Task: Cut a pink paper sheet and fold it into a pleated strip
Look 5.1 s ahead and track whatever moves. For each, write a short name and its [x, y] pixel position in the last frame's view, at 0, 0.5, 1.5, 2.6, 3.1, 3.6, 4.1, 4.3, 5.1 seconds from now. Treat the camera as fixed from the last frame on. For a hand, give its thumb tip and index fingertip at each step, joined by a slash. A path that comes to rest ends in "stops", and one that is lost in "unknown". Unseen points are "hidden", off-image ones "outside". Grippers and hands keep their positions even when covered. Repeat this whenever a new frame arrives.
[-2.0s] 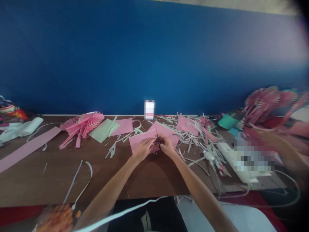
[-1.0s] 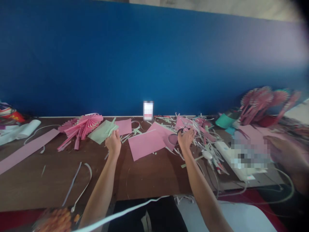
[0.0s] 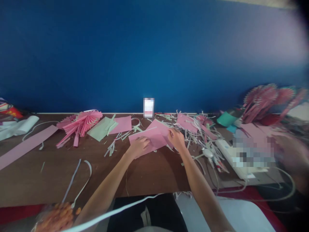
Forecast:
thin roll of white tape: [173, 137] [173, 137] [173, 137] [149, 136] [150, 136] [147, 135] [144, 134] [141, 134] [149, 140]
left hand: [149, 145]/[151, 143] [143, 142]/[149, 138] [150, 145]/[150, 140] [151, 143]/[147, 130] [146, 136]/[147, 133] [149, 140]/[144, 133] [137, 132]/[141, 133] [132, 131]/[142, 132] [144, 137]/[146, 133]
right hand: [170, 134]/[167, 131] [158, 145]/[156, 146] [170, 138]/[170, 139] [154, 142]/[153, 144] [155, 141]/[153, 135] [155, 140]/[153, 139] [164, 134]/[160, 134] [168, 131]/[159, 133] [153, 143]/[149, 139]

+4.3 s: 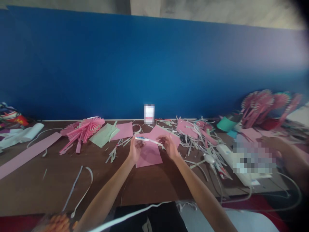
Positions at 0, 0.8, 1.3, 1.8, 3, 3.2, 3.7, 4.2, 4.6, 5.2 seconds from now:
thin roll of white tape: [142, 139] [150, 146] [152, 144] [153, 146] [164, 149] [164, 156] [161, 158] hidden hidden hidden
left hand: [134, 137]/[143, 137] [145, 142]/[148, 139] [144, 143]/[148, 142] [141, 140]/[143, 140] [153, 131]/[154, 132] stops
right hand: [168, 137]/[159, 139] [154, 148]/[150, 145] [154, 149]/[151, 144] [154, 149]/[152, 144] [162, 147]/[161, 147] [162, 149]/[161, 151] [160, 156]/[158, 158] [162, 155]/[161, 158] [163, 157]/[162, 160] [163, 159]/[163, 161]

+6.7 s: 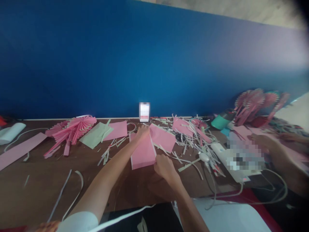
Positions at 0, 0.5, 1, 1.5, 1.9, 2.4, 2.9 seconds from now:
pink paper sheet with taped edges: [143, 150] [143, 150] [143, 150] [142, 149] [148, 154] [151, 150] [142, 154]
thin roll of white tape: hidden hidden [169, 168] [167, 151] [171, 149] [174, 152] [166, 151]
left hand: [145, 131]/[148, 129] [146, 131]/[147, 128] [146, 131]/[149, 127] [159, 150]/[160, 150] [165, 147]/[160, 149] [173, 142]/[167, 143] [162, 148]/[157, 149]
right hand: [159, 163]/[158, 163] [160, 167]/[160, 169] [162, 170]/[158, 163] [165, 158]/[160, 153] [168, 151]/[164, 148] [175, 145]/[170, 143] [165, 150]/[161, 148]

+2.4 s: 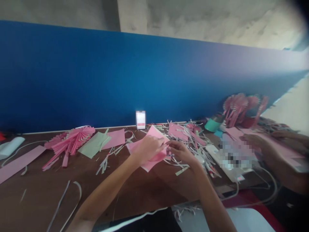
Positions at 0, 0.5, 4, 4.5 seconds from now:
pink paper sheet with taped edges: [147, 153] [139, 157] [103, 154] [132, 162]
pink paper sheet with taped edges: [157, 137] [157, 137] [144, 150] [146, 142]
thin roll of white tape: [170, 155] [164, 154] stops
left hand: [167, 145]/[162, 146] [158, 151]/[154, 153] [115, 123]/[118, 133] [146, 145]/[143, 148]
right hand: [169, 148]/[165, 146] [161, 153]/[157, 152] [139, 158]/[135, 152] [148, 142]/[146, 145]

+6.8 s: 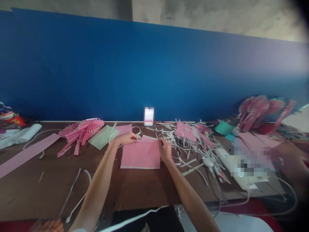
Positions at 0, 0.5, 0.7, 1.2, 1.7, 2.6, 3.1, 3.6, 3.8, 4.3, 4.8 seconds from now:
pink paper sheet with taped edges: [141, 154] [118, 130] [109, 133] stops
pink paper sheet with taped edges: [153, 140] [152, 147] [155, 148] [155, 145] [158, 142] [141, 139] [129, 147] [139, 151] [160, 122] [143, 143] [144, 140]
left hand: [138, 142]/[136, 144] [108, 130]/[106, 133] [99, 134]/[97, 136] [98, 124]/[98, 124] [147, 135]/[147, 130] [133, 136]/[134, 137] [141, 139]/[141, 144] unknown
right hand: [159, 141]/[157, 143] [157, 144]/[156, 142] [147, 154]/[147, 146] [147, 150]/[146, 152] [173, 134]/[170, 137] [163, 141]/[161, 142] [161, 141]/[160, 141] [158, 140]/[158, 139] [173, 136]/[172, 135] [158, 148]/[153, 145] [157, 151]/[154, 149]

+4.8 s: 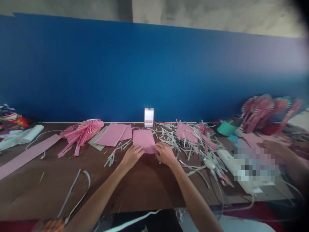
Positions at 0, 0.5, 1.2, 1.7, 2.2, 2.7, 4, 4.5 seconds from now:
left hand: [143, 154]/[147, 152] [142, 155]/[145, 155] [138, 154]/[140, 155] [137, 152]/[139, 154] [137, 150]/[139, 151] [144, 155]/[146, 155] [141, 149]/[140, 149] [139, 148]/[139, 148]
right hand: [157, 152]/[154, 150] [151, 155]/[152, 156] [154, 152]/[151, 154] [154, 151]/[152, 152] [155, 151]/[150, 151] [154, 155]/[147, 155] [151, 152]/[151, 152] [153, 151]/[151, 150]

